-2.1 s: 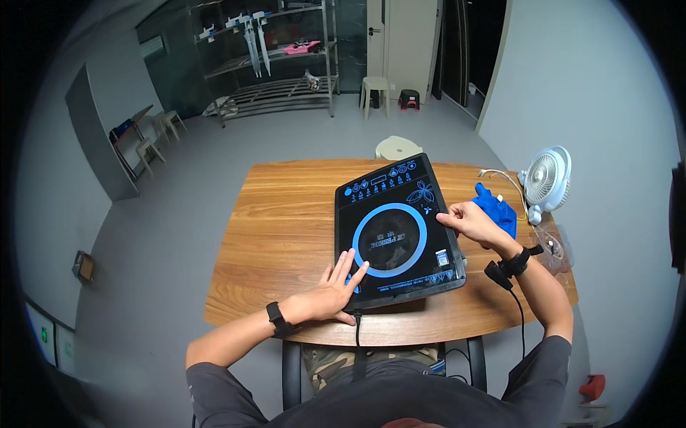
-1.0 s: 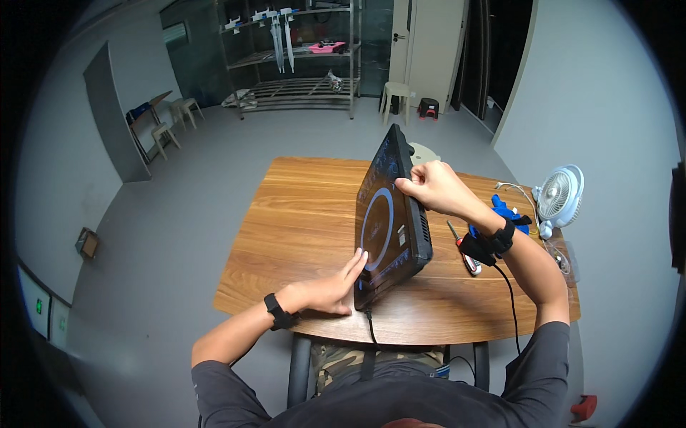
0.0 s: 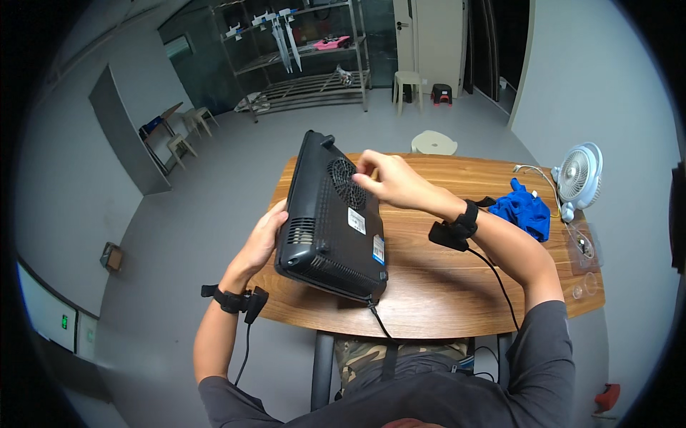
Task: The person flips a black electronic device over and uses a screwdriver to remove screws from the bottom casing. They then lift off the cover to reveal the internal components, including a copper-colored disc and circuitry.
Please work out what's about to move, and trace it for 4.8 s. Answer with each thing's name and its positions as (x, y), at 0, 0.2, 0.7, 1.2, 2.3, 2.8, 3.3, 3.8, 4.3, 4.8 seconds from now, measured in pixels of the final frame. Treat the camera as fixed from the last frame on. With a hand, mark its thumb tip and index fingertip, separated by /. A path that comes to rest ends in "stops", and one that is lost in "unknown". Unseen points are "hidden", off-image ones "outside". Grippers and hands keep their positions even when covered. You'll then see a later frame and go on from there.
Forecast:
black induction cooktop: (333, 223) (329, 229) (348, 239) (365, 237) (375, 234) (382, 233) stops
red and white screwdriver: (478, 236) (478, 236) (478, 236) (478, 236) (478, 236) (478, 236) (478, 236) (468, 234) (473, 229) (454, 250)
left hand: (287, 209)/(303, 198) (273, 231)/(288, 220) (291, 241)/(294, 250) (318, 239)/(305, 250) (330, 231)/(309, 247) (336, 232)/(316, 250) stops
right hand: (355, 179)/(363, 176) (386, 203)/(392, 200) (386, 245)/(387, 227) (402, 245)/(406, 224) (406, 248)/(412, 217) (409, 247)/(415, 217) (414, 247)/(420, 218) (472, 257)/(483, 242) (483, 246)/(490, 233) (474, 254)/(488, 252)

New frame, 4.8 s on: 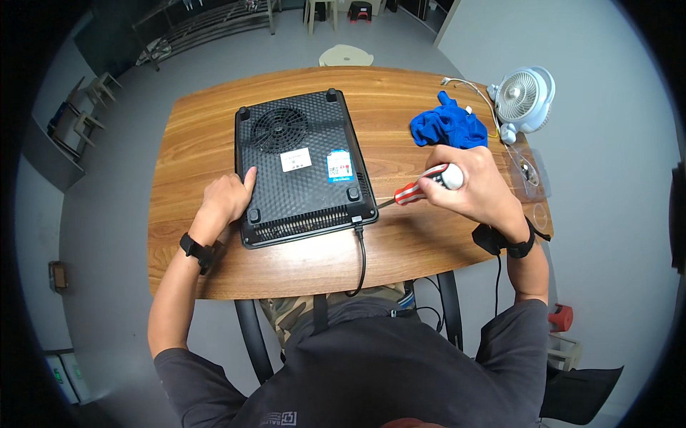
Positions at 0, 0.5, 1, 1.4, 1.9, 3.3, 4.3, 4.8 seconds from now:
red and white screwdriver: (415, 192) (400, 194) (399, 192) (398, 193) (398, 192) (393, 197) (388, 186) (387, 189)
left hand: (253, 168)/(236, 192) (254, 168)/(236, 192) (253, 168)/(236, 191) (253, 168)/(235, 192) (252, 168)/(234, 191) (363, 211)/(368, 197) (363, 199)/(360, 191) (376, 205)/(372, 193)
right hand: (422, 181)/(436, 177) (396, 193)/(417, 183) (393, 190)/(414, 181) (393, 193)/(412, 182) (391, 193)/(411, 181) (405, 196)/(385, 198) (393, 193)/(399, 175) (386, 199)/(379, 182)

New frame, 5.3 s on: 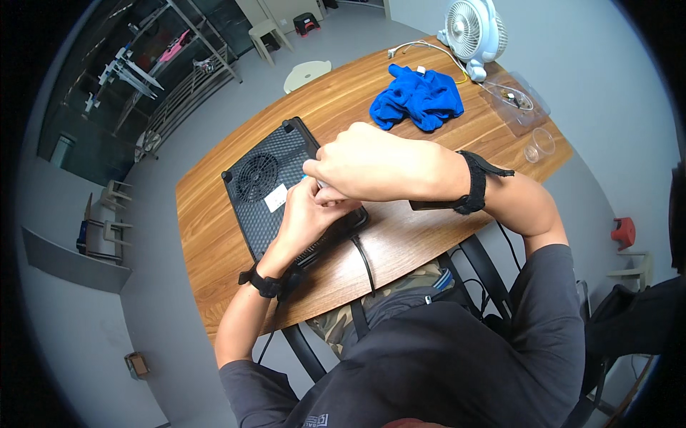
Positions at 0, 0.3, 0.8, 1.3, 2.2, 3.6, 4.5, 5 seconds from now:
red and white screwdriver: (325, 188) (337, 198) (332, 196) (325, 193) (331, 189) (330, 196) (330, 193) (334, 187)
right hand: (327, 198)/(332, 172) (350, 198)/(334, 191) (341, 203)/(327, 185) (334, 204)/(321, 182) (329, 201)/(319, 167) (339, 201)/(319, 184) (334, 196)/(319, 177) (330, 196)/(325, 169)

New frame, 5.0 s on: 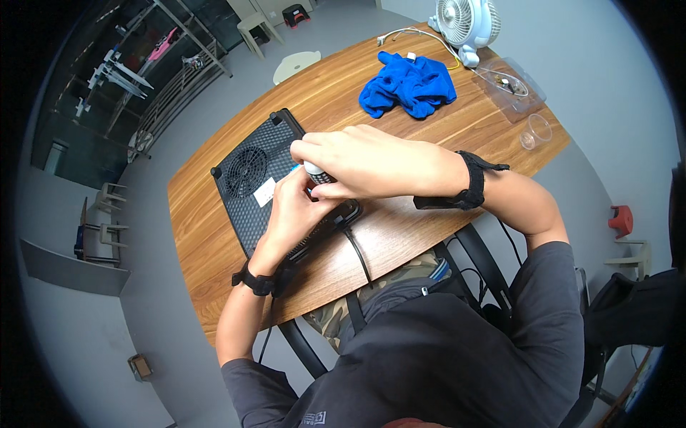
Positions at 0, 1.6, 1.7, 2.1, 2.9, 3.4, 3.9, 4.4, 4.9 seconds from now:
red and white screwdriver: (323, 180) (417, 132) (416, 130) (392, 143) (211, 272) (218, 275) (223, 267) (222, 262) (225, 269)
left hand: (342, 194)/(322, 184) (366, 161)/(366, 160) (365, 163)/(365, 161) (257, 196)/(254, 194) (234, 279)/(232, 280) (239, 275)/(236, 262) (241, 277)/(232, 273) (240, 274)/(235, 271) (240, 277)/(237, 265)
right hand: (318, 189)/(311, 162) (409, 127)/(412, 100) (411, 126)/(413, 100) (388, 135)/(392, 110) (211, 279)/(195, 255) (220, 282)/(205, 263) (220, 283)/(205, 263) (219, 281)/(207, 257) (216, 286)/(212, 263)

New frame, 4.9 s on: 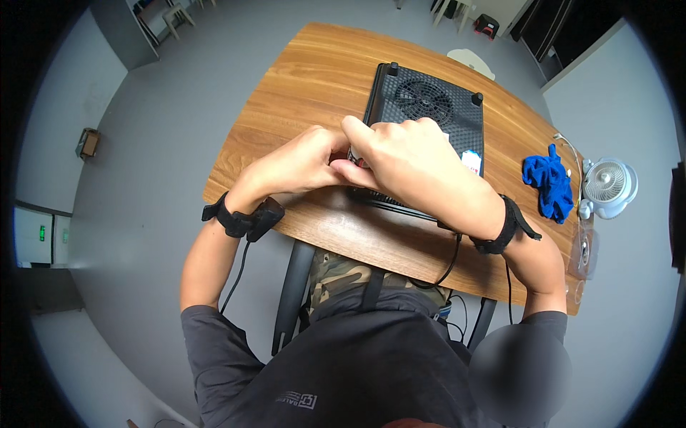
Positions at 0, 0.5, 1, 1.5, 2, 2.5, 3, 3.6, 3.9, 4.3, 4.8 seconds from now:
red and white screwdriver: (355, 157) (353, 159) (350, 156) (339, 155) (337, 152) (335, 148) (328, 149) (333, 146) (327, 143) (334, 147) (334, 150)
left hand: (350, 177)/(354, 162) (362, 179)/(356, 159) (351, 167)/(352, 153) (358, 168)/(352, 155) (352, 170)/(347, 153) (356, 171)/(349, 150) (353, 169)/(343, 150) (346, 171)/(340, 153) (348, 166)/(341, 144) (345, 170)/(338, 152) (345, 174)/(339, 154)
right hand: (343, 166)/(366, 143) (349, 166)/(349, 148) (359, 164)/(354, 142) (352, 163)/(352, 144) (337, 155)/(344, 131) (346, 159)/(354, 129) (342, 162)/(352, 128) (342, 156)/(355, 122) (343, 153)/(355, 122) (349, 151)/(356, 122) (348, 152)/(356, 130)

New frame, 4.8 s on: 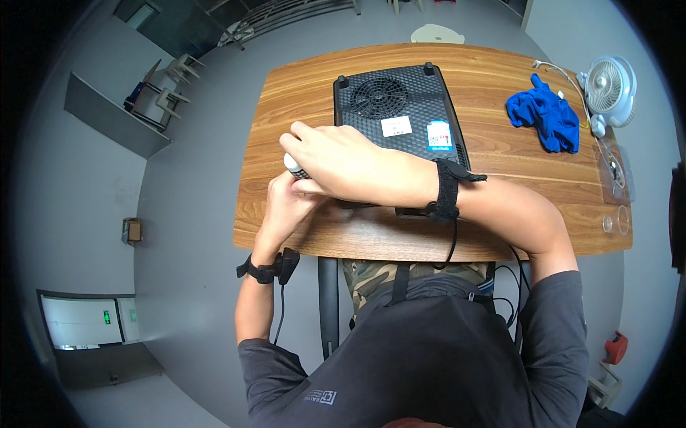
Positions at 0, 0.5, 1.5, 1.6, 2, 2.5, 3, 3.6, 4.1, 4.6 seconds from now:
red and white screwdriver: (301, 174) (299, 172) (301, 178) (301, 179) (304, 173) (299, 171) (308, 162) (321, 148) (323, 146) (328, 143)
left hand: (325, 189)/(316, 175) (324, 186)/(313, 175) (324, 189)/(314, 182) (324, 188)/(314, 181) (326, 190)/(314, 181) (323, 185)/(308, 178) (335, 203)/(334, 197) (337, 200)/(337, 197) (325, 195)/(325, 188) (295, 193)/(292, 190)
right hand: (304, 173)/(301, 154) (303, 177)/(300, 154) (305, 185)/(296, 162) (303, 185)/(296, 162) (305, 184)/(301, 154) (296, 180)/(301, 156) (305, 168)/(308, 145) (316, 154)/(319, 131) (317, 155)/(322, 128) (322, 153)/(327, 126)

